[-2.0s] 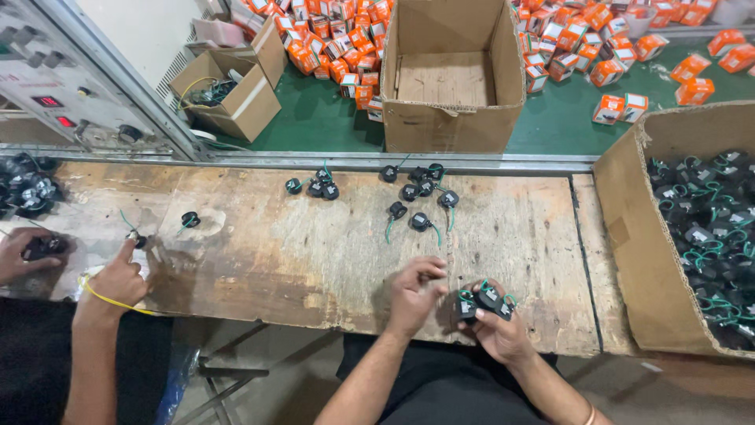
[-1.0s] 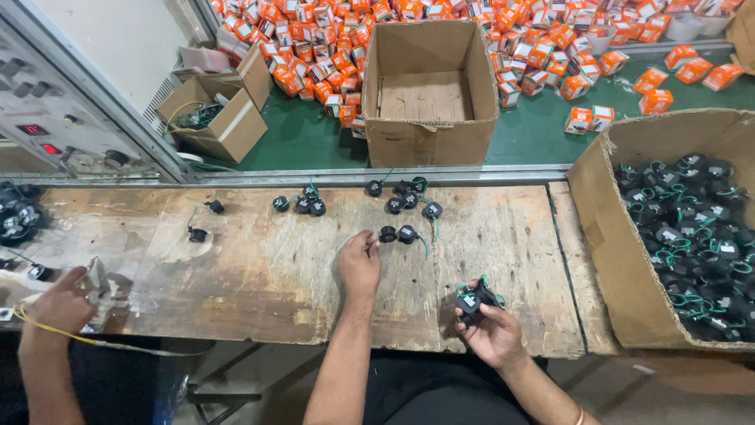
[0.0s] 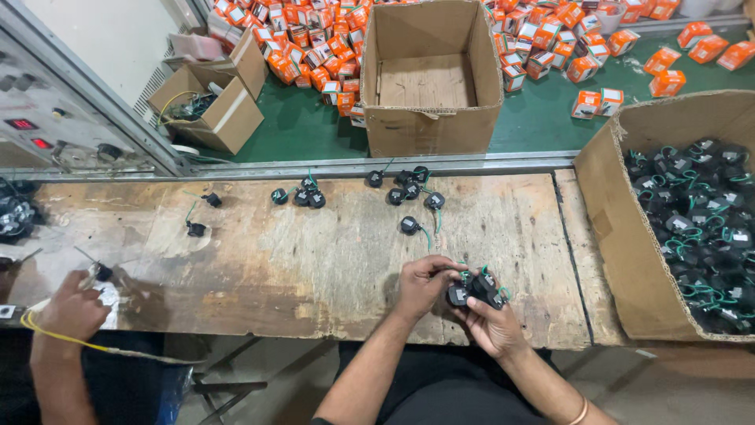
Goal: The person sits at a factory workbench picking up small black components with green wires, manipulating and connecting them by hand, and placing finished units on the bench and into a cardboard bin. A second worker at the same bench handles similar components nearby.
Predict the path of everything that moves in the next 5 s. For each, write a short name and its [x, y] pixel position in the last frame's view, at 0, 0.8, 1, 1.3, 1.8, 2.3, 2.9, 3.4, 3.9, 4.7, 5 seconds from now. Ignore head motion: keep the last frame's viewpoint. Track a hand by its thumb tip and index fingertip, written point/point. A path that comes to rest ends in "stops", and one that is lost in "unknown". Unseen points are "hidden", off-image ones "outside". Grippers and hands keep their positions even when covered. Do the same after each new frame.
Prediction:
bunch of black components with green wires: [484, 289] [529, 307] [684, 281] [708, 253] hidden hidden hidden hidden hidden hidden hidden
black component with green wire: [458, 294] [500, 308] [658, 284] hidden hidden hidden hidden hidden hidden hidden hidden
black component with green wire: [408, 224] [408, 224] [408, 224] [408, 224] [414, 230] [390, 242] [460, 283] [460, 286] [457, 294] hidden hidden
black component with green wire: [395, 196] [395, 196] [395, 196] [395, 196] [395, 196] [395, 196] [395, 196] [395, 196] [396, 197] [461, 286] [458, 289]
left hand: [455, 274]/[459, 266] [422, 258]/[415, 251] [404, 251]/[394, 241] [402, 251]/[391, 240] [418, 235]/[411, 219] [397, 249]/[384, 236] [448, 277]/[452, 270] [449, 286]/[444, 275] [409, 215]/[392, 188] [451, 271]/[454, 264] [453, 283]/[443, 271]
right hand: [469, 302]/[476, 273] [511, 323]/[530, 289] [648, 304]/[677, 278] [677, 288]/[682, 270] [588, 295]/[585, 285] [442, 313]/[436, 300] [445, 300]/[448, 269] [444, 300]/[446, 279] [439, 305]/[443, 282] [446, 294]/[447, 274] [442, 298]/[445, 284]

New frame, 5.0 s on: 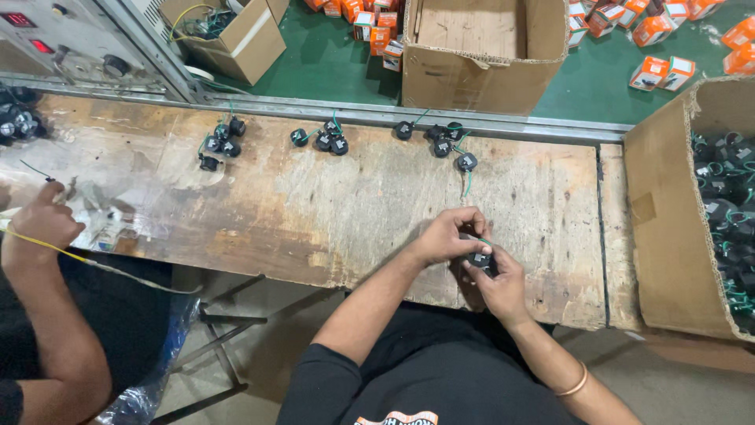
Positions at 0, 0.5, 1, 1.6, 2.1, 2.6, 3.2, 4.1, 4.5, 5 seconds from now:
black component with green wire: [403, 130] [434, 180] [469, 239] [485, 256] [483, 263] [484, 265] [488, 269] [512, 266] [497, 280] [490, 284]
black component with green wire: [441, 148] [441, 148] [441, 148] [441, 148] [447, 152] [456, 217] stops
black component with green wire: [454, 131] [454, 131] [454, 131] [454, 131] [454, 131] [454, 131] [433, 131] [440, 171] [482, 265] [473, 273]
left hand: [485, 251]/[477, 238] [428, 136]/[416, 106] [473, 227]/[477, 217] [492, 248]/[481, 238] [458, 154]/[457, 134] [452, 154]/[459, 131] [448, 144]/[430, 119] [451, 171]/[453, 161] [486, 250]/[493, 244] [473, 260]/[460, 252]
right hand: [469, 265]/[473, 251] [473, 268]/[481, 245] [472, 266]/[485, 237] [470, 265]/[481, 243] [466, 271]/[477, 255] [464, 272]/[476, 257] [462, 273]/[481, 262] [484, 267]/[501, 255] [469, 280]/[476, 265] [466, 284]/[470, 264]

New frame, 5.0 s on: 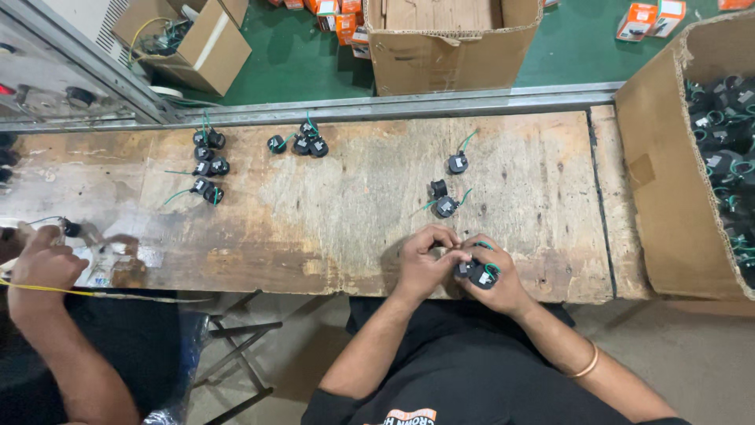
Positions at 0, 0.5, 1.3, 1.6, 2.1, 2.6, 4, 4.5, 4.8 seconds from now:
black component with green wire: [439, 189] [441, 174] [445, 177] [424, 177] [484, 253] [489, 250] [479, 247] [484, 234] hidden
black component with green wire: [465, 269] [493, 248] [497, 252] [497, 252] hidden hidden hidden hidden hidden
black component with green wire: [457, 163] [457, 163] [457, 163] [457, 163] [457, 163] [457, 163] [439, 177] [474, 258] [486, 253]
left hand: [464, 255]/[448, 248] [425, 199]/[428, 190] [425, 208]/[457, 186] [424, 183]/[423, 168] [485, 240]/[490, 228] [474, 252]/[480, 244] [441, 164]/[435, 131] [465, 243]/[464, 234] [478, 244]/[482, 236]
right hand: [459, 280]/[461, 259] [512, 249]/[502, 230] [516, 249]/[501, 232] [518, 248]/[501, 231] [496, 254]/[490, 231] [499, 257]/[499, 232] [488, 260]/[495, 229] [495, 260]/[500, 225] [494, 259]/[500, 228]

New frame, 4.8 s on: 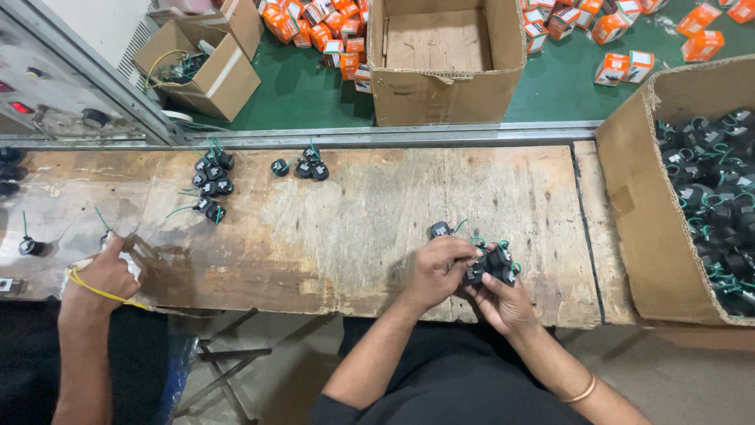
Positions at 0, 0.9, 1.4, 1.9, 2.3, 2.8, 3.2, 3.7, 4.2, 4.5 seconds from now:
black component with green wire: [440, 231] [444, 232] [466, 279] [473, 265] [464, 273] [524, 290] hidden hidden hidden hidden
black component with green wire: [477, 270] [462, 291] hidden hidden hidden hidden hidden hidden hidden hidden
left hand: [470, 262]/[473, 254] [452, 237]/[450, 216] [467, 267]/[470, 258] [466, 270]/[463, 260] [455, 258]/[444, 247] [417, 241]/[403, 224] [407, 242]/[390, 221] [403, 243]/[390, 222] [267, 238]/[229, 234] [214, 167]/[168, 164]
right hand: [485, 278]/[490, 249] [476, 289]/[478, 251] [483, 281]/[475, 240] [469, 282]/[480, 241] [470, 285]/[479, 245] [553, 292]/[551, 246] [661, 228]/[668, 186] [622, 232]/[616, 199] [466, 336]/[449, 295] [463, 328]/[441, 281]

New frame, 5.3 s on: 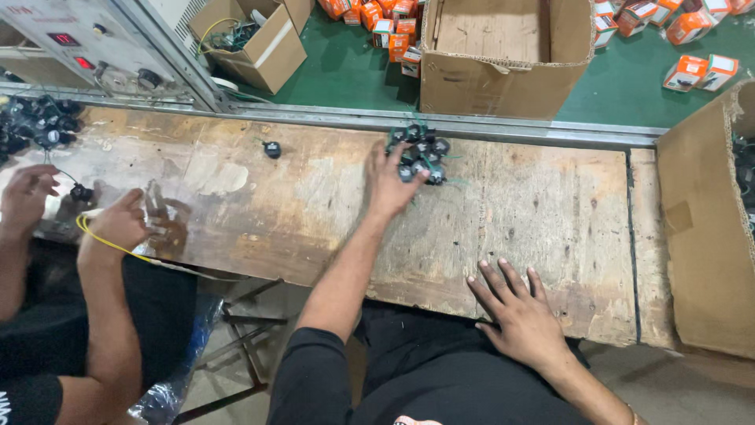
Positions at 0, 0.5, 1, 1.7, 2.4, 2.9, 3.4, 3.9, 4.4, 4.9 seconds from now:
large cluster of black components with green wires: [420, 159] [454, 175] stops
black component with green wire: [272, 149] [272, 149] [368, 166] [380, 165] [380, 165] [386, 202] [509, 290] [504, 292] [524, 276] [523, 277]
black component with green wire: hidden [403, 204] [403, 204] [502, 300] [510, 306] [512, 295] [518, 300] [512, 302] [452, 275] [445, 265]
left hand: [426, 176]/[401, 143] [317, 153]/[283, 145] [356, 170]/[355, 161] [495, 282]/[506, 276] [417, 218]/[408, 208] [376, 197]/[373, 188] [501, 270]/[506, 261] [502, 277]/[489, 270] [474, 265]/[471, 259] [508, 286]/[506, 274]
right hand: [479, 328]/[467, 274] [484, 325]/[474, 276] [487, 318]/[485, 282] [490, 315]/[493, 295] [493, 310]/[498, 295] [500, 298]/[499, 279] [505, 301]/[501, 275] [500, 300]/[502, 276] [521, 287]/[523, 253] [530, 285]/[532, 243]

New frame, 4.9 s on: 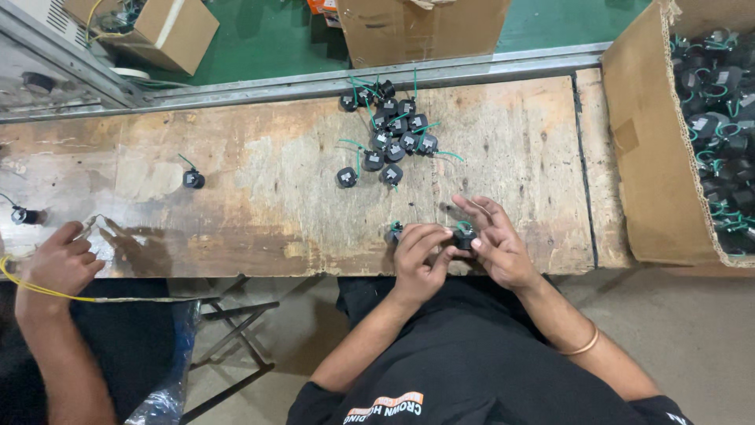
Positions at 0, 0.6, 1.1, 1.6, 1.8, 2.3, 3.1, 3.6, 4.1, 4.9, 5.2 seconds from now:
black component with green wire: [464, 237] [463, 241] [450, 250] [450, 253] [453, 253] [462, 240] [458, 241] [465, 236] [474, 235] hidden hidden
black component with green wire: [346, 177] [346, 177] [346, 177] [346, 177] [346, 177] [346, 177] [346, 177] [346, 177] [356, 185] [453, 248] [454, 249]
left hand: [454, 246]/[449, 236] [444, 258]/[455, 249] [434, 269]/[446, 259] [430, 266]/[437, 259] [418, 251]/[415, 252] [296, 273]/[291, 271] [406, 241]/[398, 209] [461, 252]/[438, 209] [369, 189]/[363, 169] [432, 243]/[440, 231] [444, 248]/[438, 226]
right hand: [476, 241]/[474, 197] [474, 242]/[473, 196] [457, 258]/[453, 204] [457, 261]/[452, 211] [459, 260]/[453, 215] [469, 248]/[471, 197] [458, 259]/[469, 209] [453, 258]/[457, 208] [463, 250]/[456, 230] [446, 265]/[447, 233] [446, 262]/[446, 236]

